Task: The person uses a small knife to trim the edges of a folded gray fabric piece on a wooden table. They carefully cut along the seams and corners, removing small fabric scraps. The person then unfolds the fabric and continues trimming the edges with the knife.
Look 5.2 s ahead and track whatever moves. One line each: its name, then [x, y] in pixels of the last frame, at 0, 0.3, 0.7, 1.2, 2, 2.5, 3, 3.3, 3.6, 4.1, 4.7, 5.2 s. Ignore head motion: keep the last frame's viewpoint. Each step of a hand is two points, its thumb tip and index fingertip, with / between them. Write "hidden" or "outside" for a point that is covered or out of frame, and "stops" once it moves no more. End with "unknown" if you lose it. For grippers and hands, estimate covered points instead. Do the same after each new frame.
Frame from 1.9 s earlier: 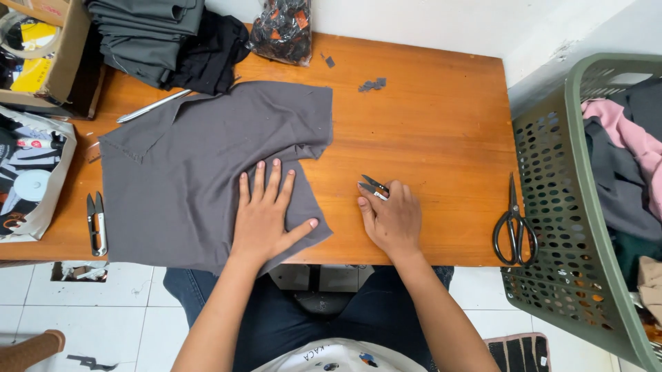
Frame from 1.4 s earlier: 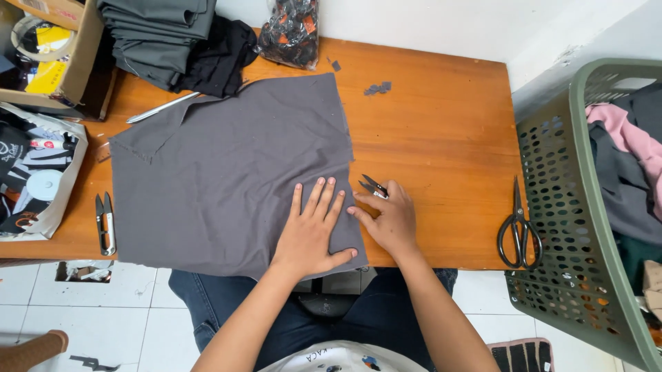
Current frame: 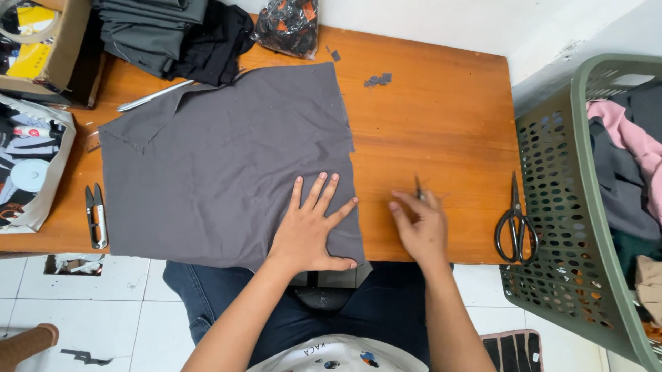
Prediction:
small thread snips with black blades: [420, 193] [379, 176] [390, 171] [386, 162] [386, 158] [386, 158] [391, 161] [372, 178] [372, 171] [399, 164] [387, 170] [378, 172]
left hand: [357, 270]/[356, 198] [352, 275]/[358, 206] [354, 272]/[358, 208] [349, 199]/[343, 166] [349, 202]/[339, 162] [350, 219]/[338, 167] [341, 224]/[329, 172] [341, 225]/[333, 173] unknown
right hand: [392, 202]/[394, 193] [353, 193]/[356, 187] [367, 186]/[367, 185] [357, 188]/[370, 188] [354, 184]/[371, 186] [357, 183]/[373, 185] [360, 185]/[364, 171] [353, 194]/[349, 187] [363, 189]/[360, 189] [384, 179]/[384, 181] [370, 180]/[370, 189] [367, 187]/[368, 200]

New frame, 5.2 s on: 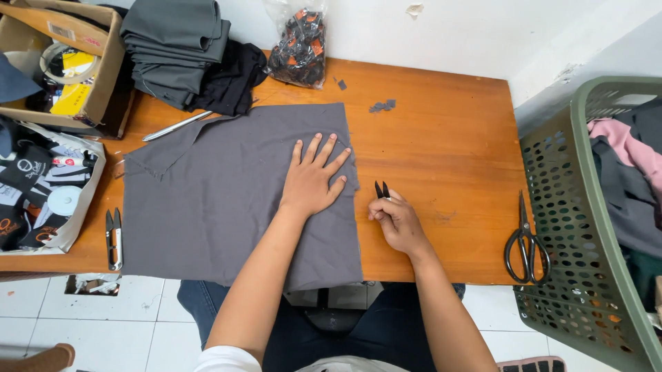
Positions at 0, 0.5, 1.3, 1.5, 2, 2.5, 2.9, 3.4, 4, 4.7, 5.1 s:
small thread snips with black blades: [384, 194] [388, 204] [374, 185] [378, 182] [379, 180] [384, 174] [379, 177] [375, 179] [379, 170] stops
left hand: [344, 179]/[349, 151] [344, 180]/[348, 151] [344, 180]/[342, 149] [344, 178]/[342, 147] [344, 179]/[340, 148] [348, 185]/[341, 147] [346, 183]/[341, 147] [336, 170]/[345, 141] [335, 169]/[347, 140] unknown
right hand: [373, 209]/[374, 221] [372, 216]/[372, 232] [347, 199]/[354, 193] [354, 194]/[357, 193] [347, 193]/[356, 188] [359, 188]/[360, 187] [353, 193]/[357, 191] [352, 193]/[355, 192] [347, 183]/[353, 180] [354, 179]/[353, 179] [353, 180]/[355, 179]

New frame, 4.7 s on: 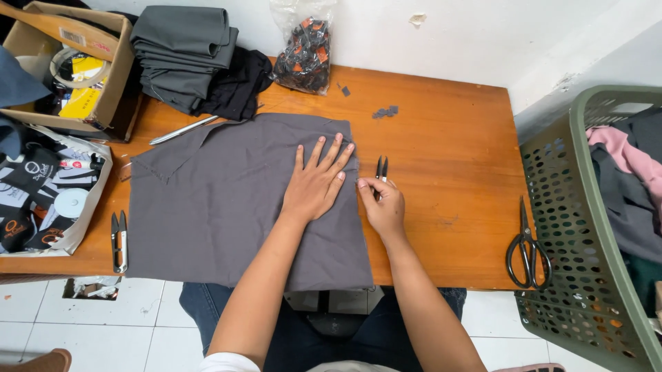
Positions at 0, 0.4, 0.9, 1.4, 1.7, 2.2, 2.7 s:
right hand: [359, 183]/[358, 183] [358, 184]/[360, 183] [364, 184]/[362, 188] [366, 191]/[366, 200] [365, 193]/[366, 206] [360, 200]/[364, 191] [366, 198]/[364, 202]

